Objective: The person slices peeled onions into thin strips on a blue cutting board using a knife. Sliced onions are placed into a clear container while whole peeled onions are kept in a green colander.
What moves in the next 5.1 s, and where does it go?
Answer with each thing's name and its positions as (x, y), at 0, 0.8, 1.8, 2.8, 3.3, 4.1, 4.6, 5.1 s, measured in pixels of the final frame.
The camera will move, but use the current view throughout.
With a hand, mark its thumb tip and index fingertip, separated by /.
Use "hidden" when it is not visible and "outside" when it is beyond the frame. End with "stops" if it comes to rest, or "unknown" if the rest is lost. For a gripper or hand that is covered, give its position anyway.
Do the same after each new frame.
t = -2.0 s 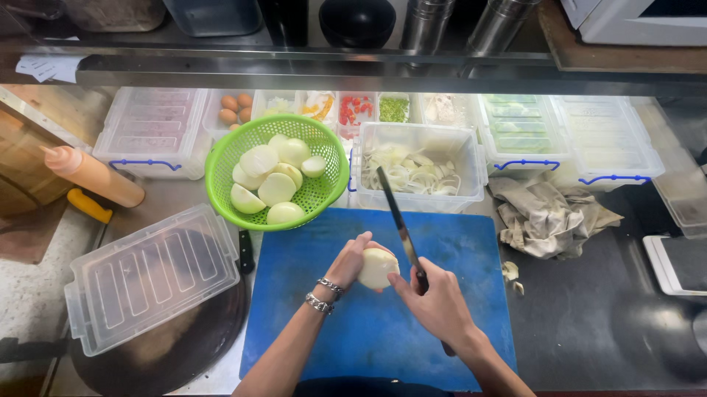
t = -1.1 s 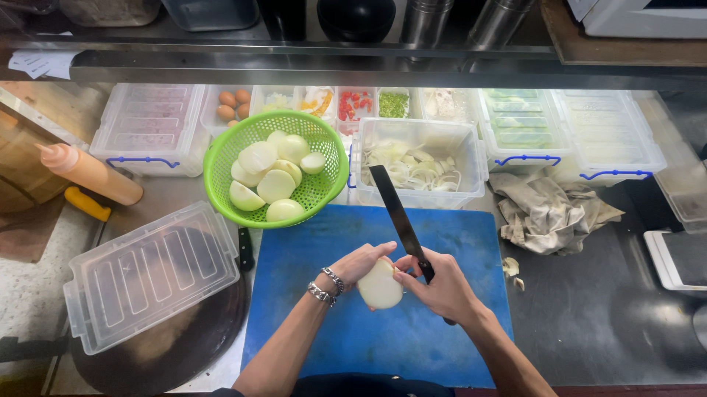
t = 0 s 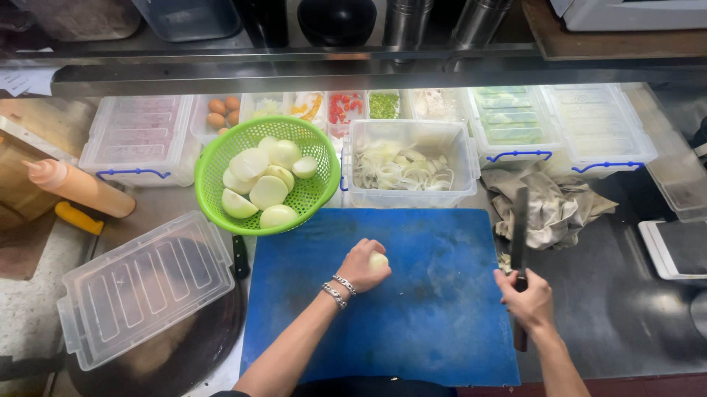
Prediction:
black-handled kitchen knife: (519, 262) (403, 271) (410, 283) (420, 286) (401, 262) (400, 263) (418, 288) (399, 265)
left hand: (389, 269)/(384, 255) (371, 270)/(386, 269) (366, 271)/(388, 265) (376, 269)/(390, 266) (375, 270)/(393, 264) (367, 272)/(391, 262) stops
right hand: (497, 274)/(510, 290) (413, 289)/(418, 297) (418, 301)/(425, 310) (428, 301)/(434, 311) (410, 280)/(416, 284) (412, 284)/(416, 289) (428, 305)/(434, 315) (408, 282)/(413, 286)

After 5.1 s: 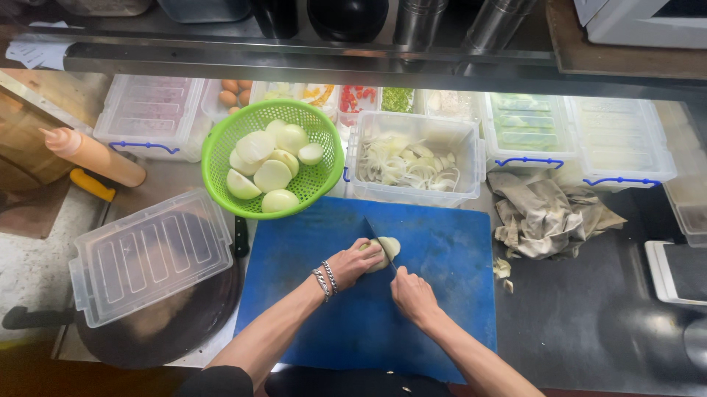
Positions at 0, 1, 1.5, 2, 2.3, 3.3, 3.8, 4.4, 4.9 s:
black-handled kitchen knife: (391, 261) (385, 258) (398, 278) (389, 262) (391, 262) (386, 261) (394, 279) (384, 260) (395, 284)
right hand: (398, 279)/(403, 283) (393, 276)/(396, 282) (407, 297)/(412, 307) (395, 282)/(400, 289) (396, 281)/(399, 288) (390, 278)/(395, 283) (400, 299)/(404, 307) (387, 276)/(392, 281) (402, 304)/(406, 315)

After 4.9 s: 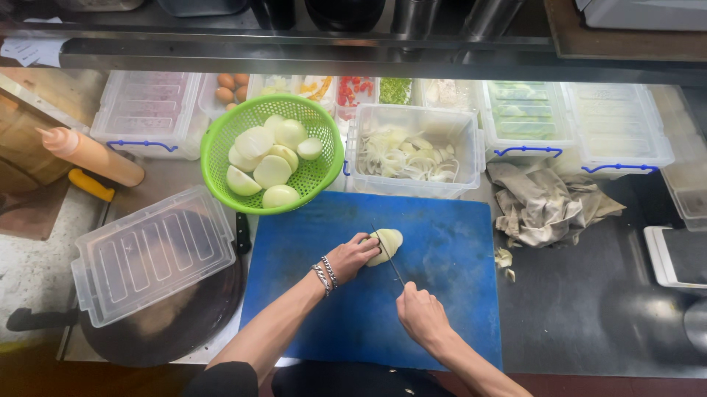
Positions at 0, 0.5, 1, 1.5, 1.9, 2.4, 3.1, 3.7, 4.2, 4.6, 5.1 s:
black-handled kitchen knife: (398, 275) (384, 252) (398, 273) (388, 258) (385, 252) (393, 267) (386, 260) (382, 254) (388, 265) (390, 270) (382, 258)
right hand: (406, 295)/(410, 305) (388, 269)/(393, 274) (407, 296)/(411, 307) (396, 280)/(400, 289) (391, 271)/(396, 276) (399, 287)/(402, 297) (392, 278)/(396, 287) (387, 272)/(391, 278) (394, 284)/(399, 292) (396, 290)/(401, 300) (387, 275)/(392, 282)

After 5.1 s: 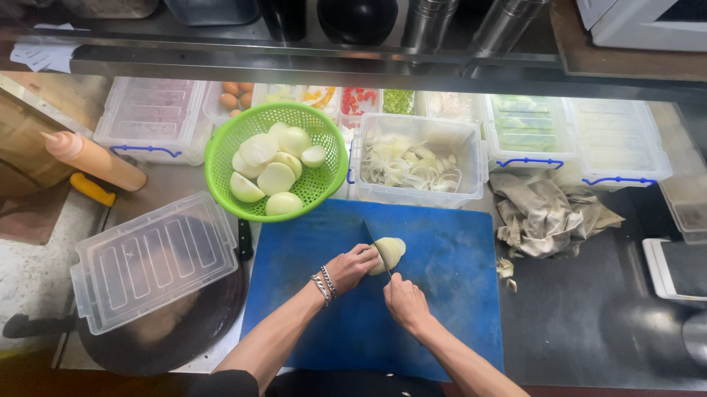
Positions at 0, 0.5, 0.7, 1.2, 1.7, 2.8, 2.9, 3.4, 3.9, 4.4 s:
black-handled kitchen knife: (387, 267) (396, 283) (390, 273) (386, 267) (392, 280) (387, 275) (386, 271) (385, 269) (388, 273) (382, 265)
right hand: (392, 285)/(396, 291) (402, 302)/(407, 313) (396, 292)/(400, 301) (391, 284)/(395, 290) (399, 301)/(402, 310) (394, 296)/(397, 305) (392, 290)/(396, 298) (390, 288)/(394, 296) (395, 295)/(400, 304) (387, 283)/(392, 291)

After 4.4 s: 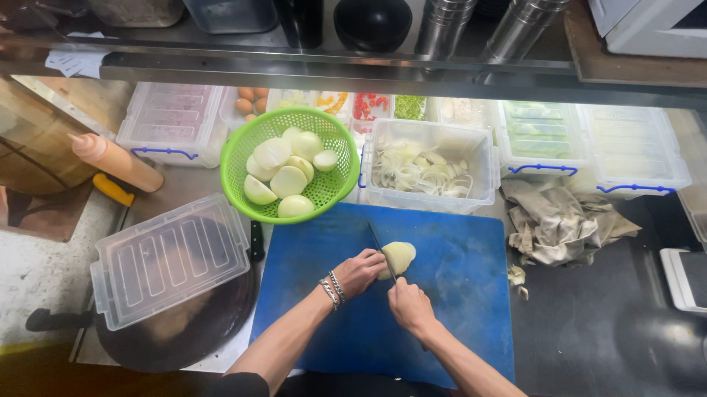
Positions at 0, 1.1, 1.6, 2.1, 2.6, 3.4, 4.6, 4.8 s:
black-handled kitchen knife: (391, 269) (390, 271) (395, 277) (386, 269) (414, 272) (401, 273) (398, 276) (393, 269)
right hand: (396, 288)/(400, 296) (395, 289)/(400, 297) (400, 296)/(403, 309) (389, 286)/(392, 293) (415, 285)/(421, 297) (407, 287)/(412, 296) (404, 293)/(409, 304) (398, 284)/(403, 293)

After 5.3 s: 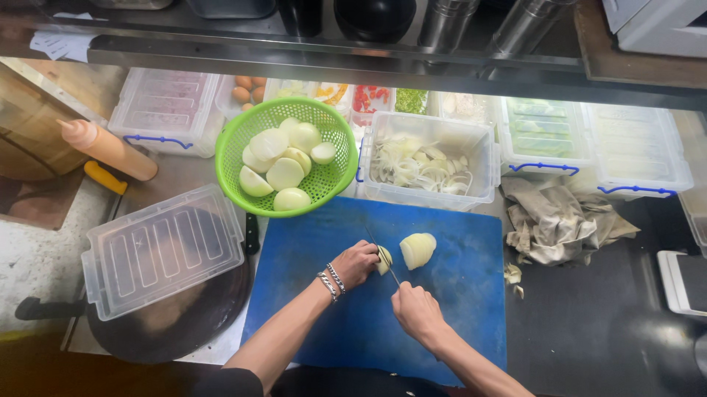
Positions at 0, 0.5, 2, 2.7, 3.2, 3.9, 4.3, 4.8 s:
black-handled kitchen knife: (394, 276) (385, 265) (388, 270) (382, 267) (390, 282) (386, 275) (380, 270) (386, 280)
right hand: (399, 293)/(405, 304) (389, 281)/(395, 288) (391, 285)/(398, 295) (384, 280)/(391, 288) (394, 298)/(400, 308) (391, 293)/(397, 303) (383, 285)/(389, 294) (392, 297)/(397, 310)

